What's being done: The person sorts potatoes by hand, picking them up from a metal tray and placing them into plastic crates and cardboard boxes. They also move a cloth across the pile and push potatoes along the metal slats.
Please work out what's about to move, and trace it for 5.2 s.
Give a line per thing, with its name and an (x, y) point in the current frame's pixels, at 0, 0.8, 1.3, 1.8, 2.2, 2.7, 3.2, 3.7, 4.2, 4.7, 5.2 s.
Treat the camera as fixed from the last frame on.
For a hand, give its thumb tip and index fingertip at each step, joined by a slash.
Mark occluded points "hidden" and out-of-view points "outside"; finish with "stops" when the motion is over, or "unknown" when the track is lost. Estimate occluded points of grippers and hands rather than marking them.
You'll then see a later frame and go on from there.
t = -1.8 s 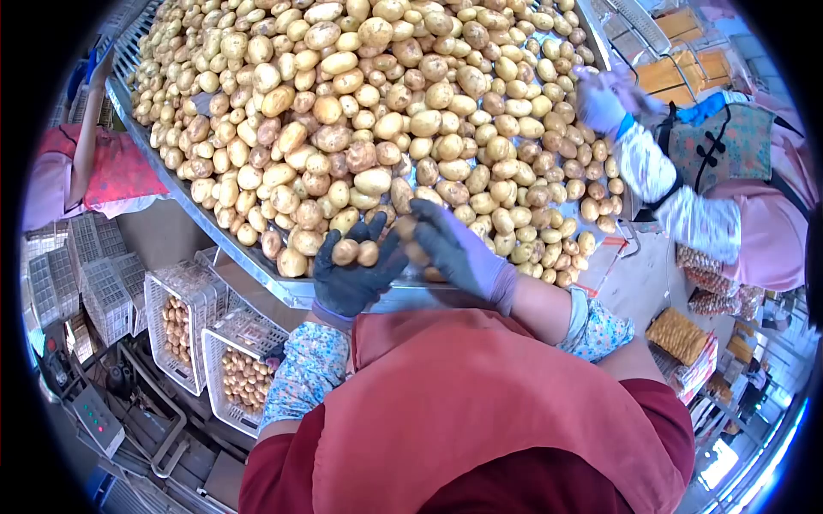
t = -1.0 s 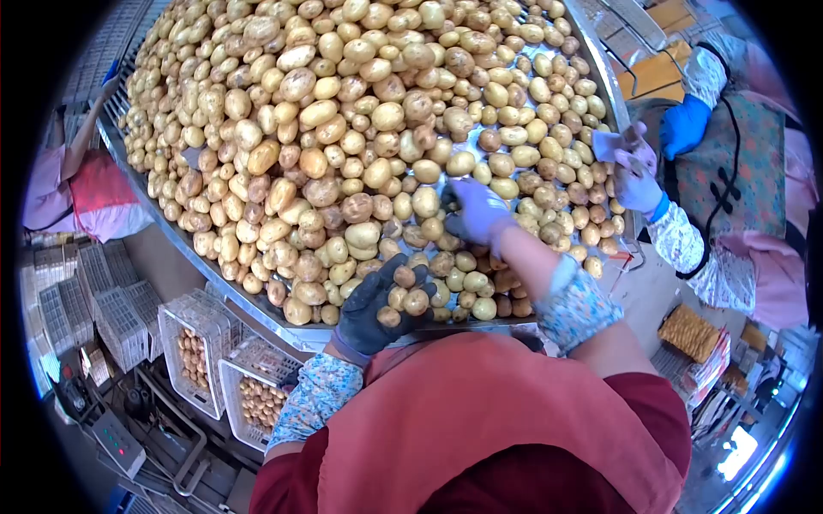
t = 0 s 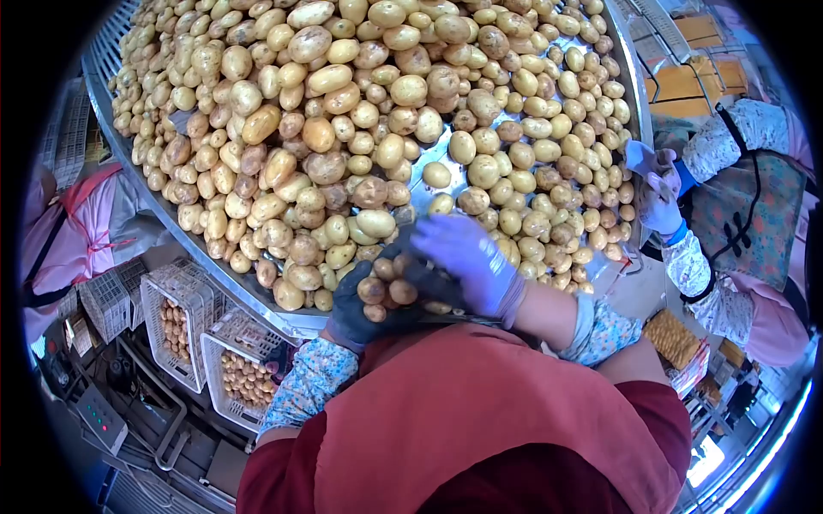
handful of small brownish potatoes: (387, 287) (383, 288) (385, 289) (363, 302) (365, 292) (351, 281) (332, 293) (401, 352) (367, 412) hidden hidden
left hand: (379, 278)/(399, 266) (358, 271)/(388, 255) (366, 269)/(391, 260) (330, 297)/(349, 267) (337, 282)/(364, 269) (404, 319)/(392, 280) (358, 351)/(356, 318) (395, 465)/(379, 446) (368, 433)/(368, 421) (275, 311)/(260, 294) (377, 234)/(381, 204)
right hand: (416, 271)/(408, 238) (472, 142)/(472, 125) (475, 97)/(470, 77) (484, 111)/(495, 86) (475, 141)/(467, 119) (456, 138)/(453, 129) (429, 244)/(423, 208) (393, 430)/(369, 436) (385, 451)/(361, 454) (489, 260)/(484, 238) (459, 157)/(460, 134)

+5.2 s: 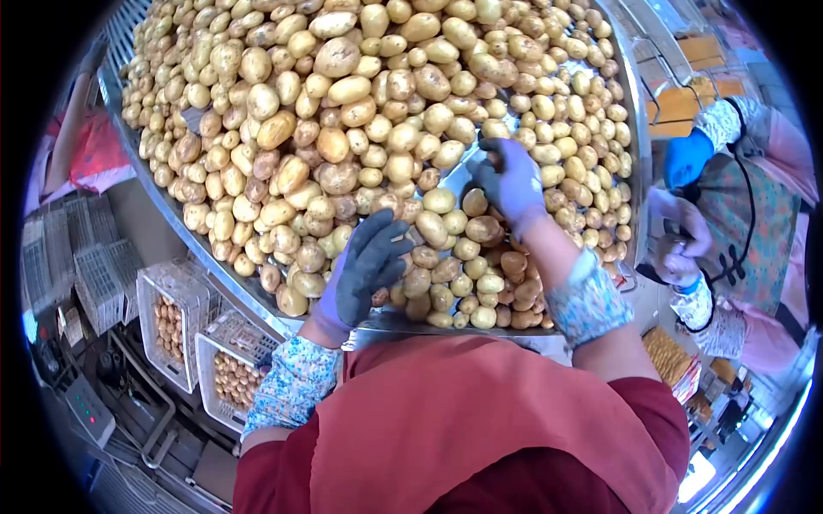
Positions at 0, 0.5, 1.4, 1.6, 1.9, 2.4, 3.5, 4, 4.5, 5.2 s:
handful of small yellow potatoes: hidden hidden hidden hidden hidden hidden (368, 313) (362, 294) (351, 290) (362, 241)
left hand: (388, 247)/(391, 217) (338, 248)/(335, 218) (415, 321)/(406, 297) (427, 325)/(422, 291) (376, 266)/(368, 233) (429, 313)/(438, 282) (365, 318)/(374, 284) (352, 292)/(373, 274) (337, 284)/(358, 270) (369, 248)/(372, 222)
right hand: (468, 176)/(469, 153) (497, 182)/(491, 172) (445, 306)/(430, 285) (487, 262)/(485, 235) (442, 290)/(432, 270) (456, 239)/(454, 222) (415, 203)/(423, 194) (432, 171)/(417, 155) (410, 240)/(399, 205) (417, 106)/(401, 80)

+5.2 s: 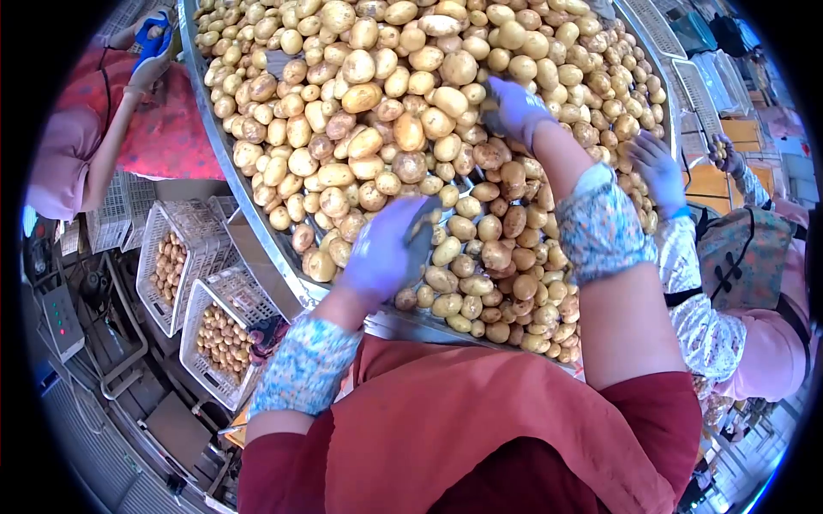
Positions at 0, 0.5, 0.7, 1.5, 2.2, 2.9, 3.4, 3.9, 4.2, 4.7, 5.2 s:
handful of small yellow potatoes: (422, 221) (404, 242) (396, 252) (372, 281) (370, 380) (371, 351) (312, 439) hidden hidden hidden hidden
left hand: (427, 229)/(436, 206) (457, 201)/(458, 187) (455, 188)/(452, 187) (354, 268)/(384, 252) (357, 385)/(374, 354) (385, 347)/(394, 340) (304, 438)/(309, 425) (287, 352)/(283, 345) (343, 251)/(319, 216) (454, 285)/(465, 264) (477, 315)/(492, 302)
right hand: (492, 120)/(483, 93) (540, 160)/(538, 150) (507, 134)/(510, 123) (526, 184)/(524, 173) (431, 190)/(431, 171) (450, 281)/(452, 243) (449, 347)/(443, 326) (491, 283)/(476, 263) (469, 265)/(467, 242) (522, 141)/(529, 119) (460, 106)/(451, 83)

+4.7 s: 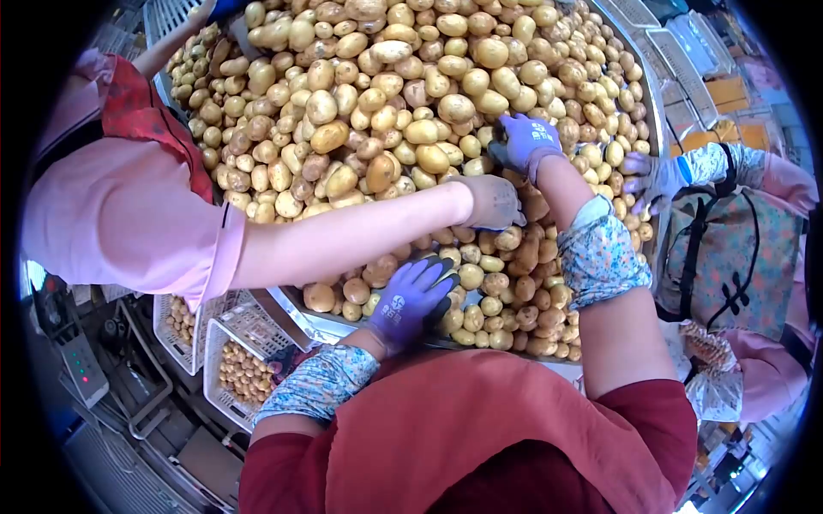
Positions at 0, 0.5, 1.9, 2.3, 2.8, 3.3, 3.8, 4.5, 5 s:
pair of small yellow potatoes: hidden hidden (412, 313) (405, 334) (406, 356) (348, 447) hidden hidden hidden
left hand: (444, 304)/(452, 283) (471, 330)/(484, 316) (438, 308)/(447, 297) (432, 340)/(437, 314) (428, 355)/(427, 326) (340, 439)/(341, 424) (305, 367)/(297, 358) (405, 229)/(417, 207) (387, 243)/(395, 216)
right hand: (495, 149)/(501, 125) (423, 129)/(412, 106) (440, 142)/(440, 130) (448, 142)/(448, 127) (449, 263)/(448, 240) (439, 369)/(424, 348) (520, 248)/(514, 227) (473, 262)/(472, 237) (444, 139)/(445, 134)

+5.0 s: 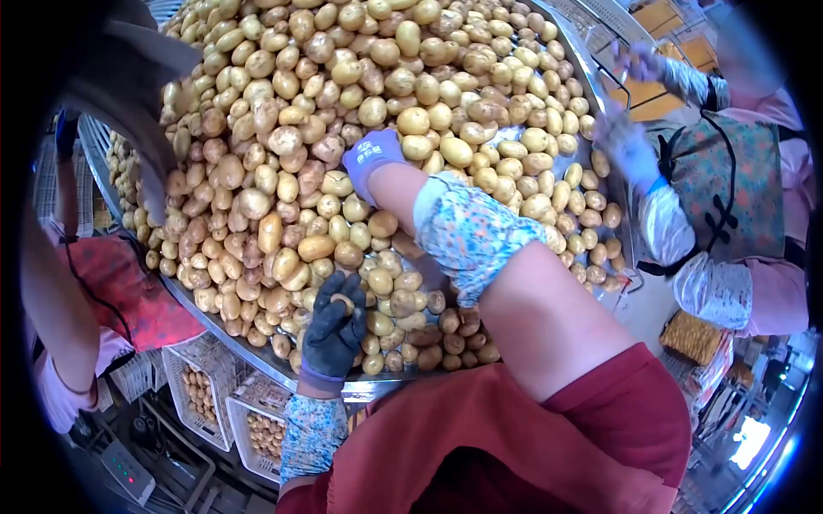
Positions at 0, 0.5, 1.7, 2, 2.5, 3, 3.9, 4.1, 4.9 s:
handful of small round potatoes: (342, 305) (340, 316) (374, 316) (380, 319) (389, 341) (396, 408) hidden hidden hidden
left hand: (333, 306)/(337, 275) (335, 301)/(343, 278) (354, 306)/(383, 287) (403, 314)/(405, 288) (389, 342)/(398, 319) (425, 410)/(418, 384) (354, 468)/(358, 459) (342, 427)/(338, 421) (360, 274)/(375, 244)
right hand: (363, 180)/(364, 173) (413, 215)/(405, 186) (468, 173)/(450, 152) (448, 250)/(443, 212) (468, 218)/(465, 212) (464, 245)/(455, 219) (464, 323)/(445, 310) (472, 263)/(453, 252) (490, 240)/(479, 216)

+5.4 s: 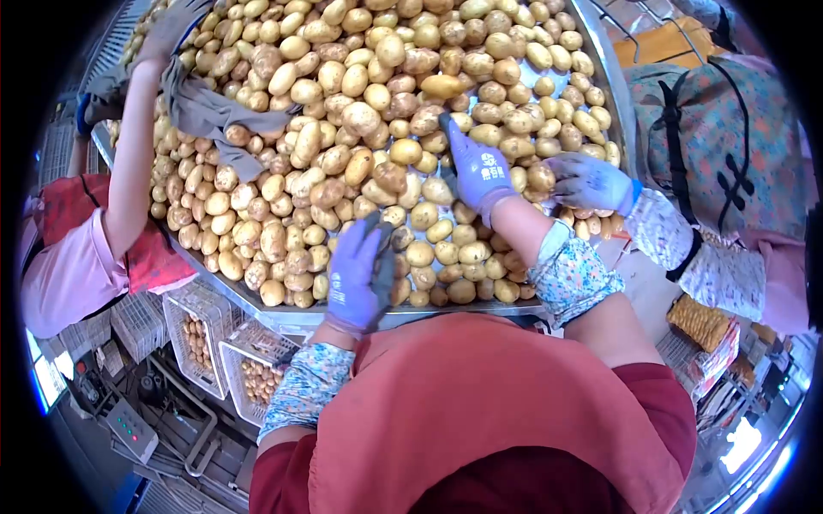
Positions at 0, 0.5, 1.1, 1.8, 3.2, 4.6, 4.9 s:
small yellow potato: hidden hidden (344, 246) (317, 371) (304, 358) hidden hidden
large yellow potato: hidden hidden hidden hidden hidden (225, 226) (212, 349)
left hand: (384, 255)/(379, 224) (372, 271)/(373, 240) (346, 261)/(347, 226) (290, 364)/(309, 350) (306, 348)/(303, 332) (195, 382)/(196, 372) (211, 355)/(217, 333)
right hand: (452, 168)/(446, 126) (444, 127)/(439, 110) (381, 235)/(361, 219) (376, 322)/(349, 302) (305, 298)/(288, 288) (231, 230)/(215, 213) (227, 359)/(201, 333)

